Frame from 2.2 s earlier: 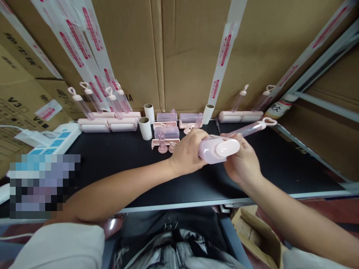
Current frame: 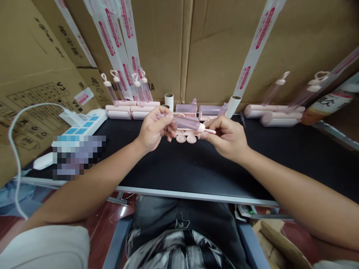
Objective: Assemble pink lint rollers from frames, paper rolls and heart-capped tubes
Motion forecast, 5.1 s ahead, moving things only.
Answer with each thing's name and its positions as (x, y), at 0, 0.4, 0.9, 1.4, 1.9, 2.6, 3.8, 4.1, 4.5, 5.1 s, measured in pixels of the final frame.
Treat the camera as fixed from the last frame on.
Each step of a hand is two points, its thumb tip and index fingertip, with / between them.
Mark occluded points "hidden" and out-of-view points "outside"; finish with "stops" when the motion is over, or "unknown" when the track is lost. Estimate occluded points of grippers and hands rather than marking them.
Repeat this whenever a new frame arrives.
clear pink handle tube: (182, 123) (187, 129) (186, 144) (186, 147) (184, 150) (184, 154) (187, 162) stops
pink heart cap: (205, 129) (206, 131) (198, 144) (197, 146) (195, 149) (199, 153) (209, 163) stops
left hand: (178, 115)/(168, 117) (184, 130)/(179, 128) (192, 152)/(180, 155) (194, 152)/(178, 156) (191, 157)/(174, 155) (174, 159)/(175, 155) (168, 126)/(170, 121) (179, 137)/(181, 136) (177, 132)/(177, 132) (164, 118)/(162, 107)
right hand: (198, 136)/(211, 137) (200, 135)/(198, 131) (198, 147)/(190, 146) (199, 147)/(189, 149) (198, 149)/(188, 152) (200, 156)/(199, 158) (195, 140)/(189, 137) (194, 141)/(190, 140) (193, 141)/(189, 138) (196, 137)/(194, 139)

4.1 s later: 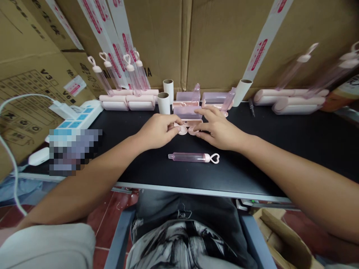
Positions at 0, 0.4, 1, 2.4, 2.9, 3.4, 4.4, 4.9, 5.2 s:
white paper roll: (164, 104) (164, 104) (164, 106) (183, 124) (183, 125) (182, 119) (170, 111) (173, 108) (173, 107)
round pink end plug: (193, 131) (193, 130) (195, 125) (199, 118) (195, 120) (189, 107) hidden hidden hidden
round pink end plug: (182, 130) (182, 130) (182, 130) hidden hidden hidden (200, 136) (200, 137) (183, 142)
left hand: (180, 129)/(181, 127) (177, 124)/(177, 124) (163, 108)/(160, 95) (186, 135)/(193, 111) (185, 135)/(193, 107) (188, 128)/(182, 95) (161, 96)/(164, 95) (159, 88)/(165, 103) (160, 89)/(165, 102)
right hand: (196, 133)/(191, 132) (195, 132)/(191, 130) (198, 128)/(195, 131) (194, 131)/(204, 131) (194, 137)/(200, 119) (200, 134)/(202, 109) (201, 141)/(194, 137) (198, 141)/(198, 141) (195, 138)/(185, 138)

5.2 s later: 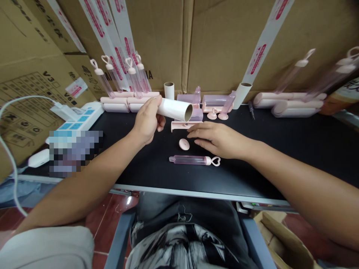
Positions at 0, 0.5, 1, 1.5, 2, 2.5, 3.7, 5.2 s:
white paper roll: (174, 110) (175, 110) (177, 111) (186, 112) (183, 108) (169, 107) (163, 115) (181, 132)
round pink end plug: (184, 144) (196, 148) (201, 121) (202, 112) (198, 103) (184, 112) (166, 129) (172, 152)
pink roller frame: (185, 126) (185, 126) (185, 126) (185, 126) (185, 126) (185, 126) (183, 131) (192, 142)
left hand: (161, 92)/(166, 105) (161, 91)/(164, 104) (166, 93)/(166, 106) (174, 93)/(178, 111) (168, 89)/(177, 114) (154, 84)/(161, 94) (162, 94)/(161, 99) (192, 116)/(190, 114)
right hand: (195, 141)/(185, 141) (199, 147)/(190, 151) (202, 129)/(200, 128) (202, 128)/(204, 115) (198, 137)/(194, 120) (201, 132)/(196, 121) (199, 133)/(194, 128) (198, 119)/(200, 121)

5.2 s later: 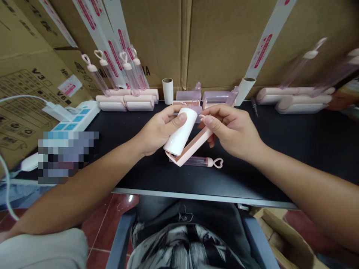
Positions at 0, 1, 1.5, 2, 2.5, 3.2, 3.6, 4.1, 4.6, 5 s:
clear pink handle tube: (192, 161) (192, 161) (192, 161) (192, 161) (192, 161) (190, 137) (190, 138) (191, 139) (191, 140) (191, 142)
white paper roll: (181, 132) (183, 137) (185, 140) (188, 136) (165, 118) (160, 122) (164, 124) (166, 125) (169, 126) (171, 129)
pink roller frame: (194, 146) (197, 149) (200, 148) (199, 142) (176, 120) (172, 126) (176, 128) (179, 128) (181, 131) (183, 135)
left hand: (193, 114)/(190, 112) (198, 122)/(197, 117) (198, 129)/(202, 117) (195, 139)/(205, 112) (181, 113)/(175, 99) (173, 123)/(174, 100) (180, 129)/(177, 103) (184, 132)/(177, 103) (187, 134)/(179, 106) (190, 137)/(183, 110)
right hand: (200, 118)/(202, 120) (202, 116)/(196, 124) (204, 116)/(203, 122) (204, 126)/(201, 123) (183, 155)/(185, 137) (196, 144)/(185, 132) (195, 143)/(183, 135) (195, 144)/(183, 132) (194, 143)/(182, 136) (194, 144)/(183, 142)

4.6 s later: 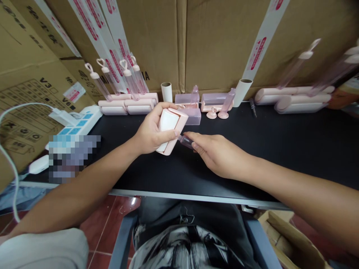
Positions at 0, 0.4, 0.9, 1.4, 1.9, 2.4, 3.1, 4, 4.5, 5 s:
clear pink handle tube: (188, 142) (188, 144) (188, 143) (191, 136) (196, 126) (197, 124) (189, 135) (124, 109) (89, 94) (89, 94)
pink heart cap: hidden hidden hidden hidden hidden hidden (212, 138) (123, 99) (75, 77) (75, 77)
white paper roll: (167, 129) (169, 132) (164, 128) (168, 117) (180, 105) (181, 102) hidden hidden (107, 118) (107, 118)
pink roller frame: (176, 134) (178, 137) (178, 132) (181, 125) (189, 114) (191, 112) (178, 116) (131, 113) (107, 112) (107, 112)
translucent purple roller cover: (192, 117) (192, 117) (192, 117) (185, 106) (174, 89) (179, 97) hidden hidden (107, 119) (107, 119)
left hand: (184, 136)/(176, 110) (186, 139)/(180, 114) (178, 117)/(176, 109) unknown
right hand: (192, 145)/(181, 138) (191, 146)/(181, 144) (187, 148)/(182, 137) (192, 138)/(185, 135) (194, 126)/(191, 127) (194, 126)/(193, 125) (195, 130)/(187, 142) (186, 142)/(180, 141) (182, 152)/(176, 148) (185, 149)/(181, 147)

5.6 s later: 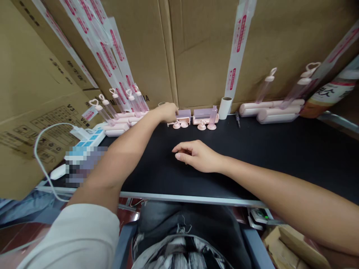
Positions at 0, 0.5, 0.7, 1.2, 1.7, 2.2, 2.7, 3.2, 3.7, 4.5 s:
clear pink handle tube: (175, 126) (166, 138) (170, 150) (166, 132) (167, 134) (172, 131) (173, 137) (172, 140) (170, 142) (174, 140)
pink heart cap: hidden (190, 119) (195, 126) (184, 148) (184, 147) (191, 137) (189, 141) (186, 144) (185, 144) (187, 146)
left hand: (176, 120)/(178, 118) (191, 115)/(182, 120) (192, 123)/(186, 128) (156, 105)/(158, 115) (159, 109)/(158, 114) (161, 111)/(164, 116) (156, 110)/(158, 132) (160, 113)/(158, 135) (143, 107)/(152, 134) (175, 123)/(172, 133)
right hand: (175, 157)/(173, 156) (182, 130)/(187, 121) (186, 128)/(189, 124) (174, 156)/(178, 148) (174, 153)/(174, 148) (180, 142)/(189, 136) (176, 146)/(183, 140) (172, 149)/(185, 144) (174, 147)/(184, 154) (175, 150)/(184, 153)

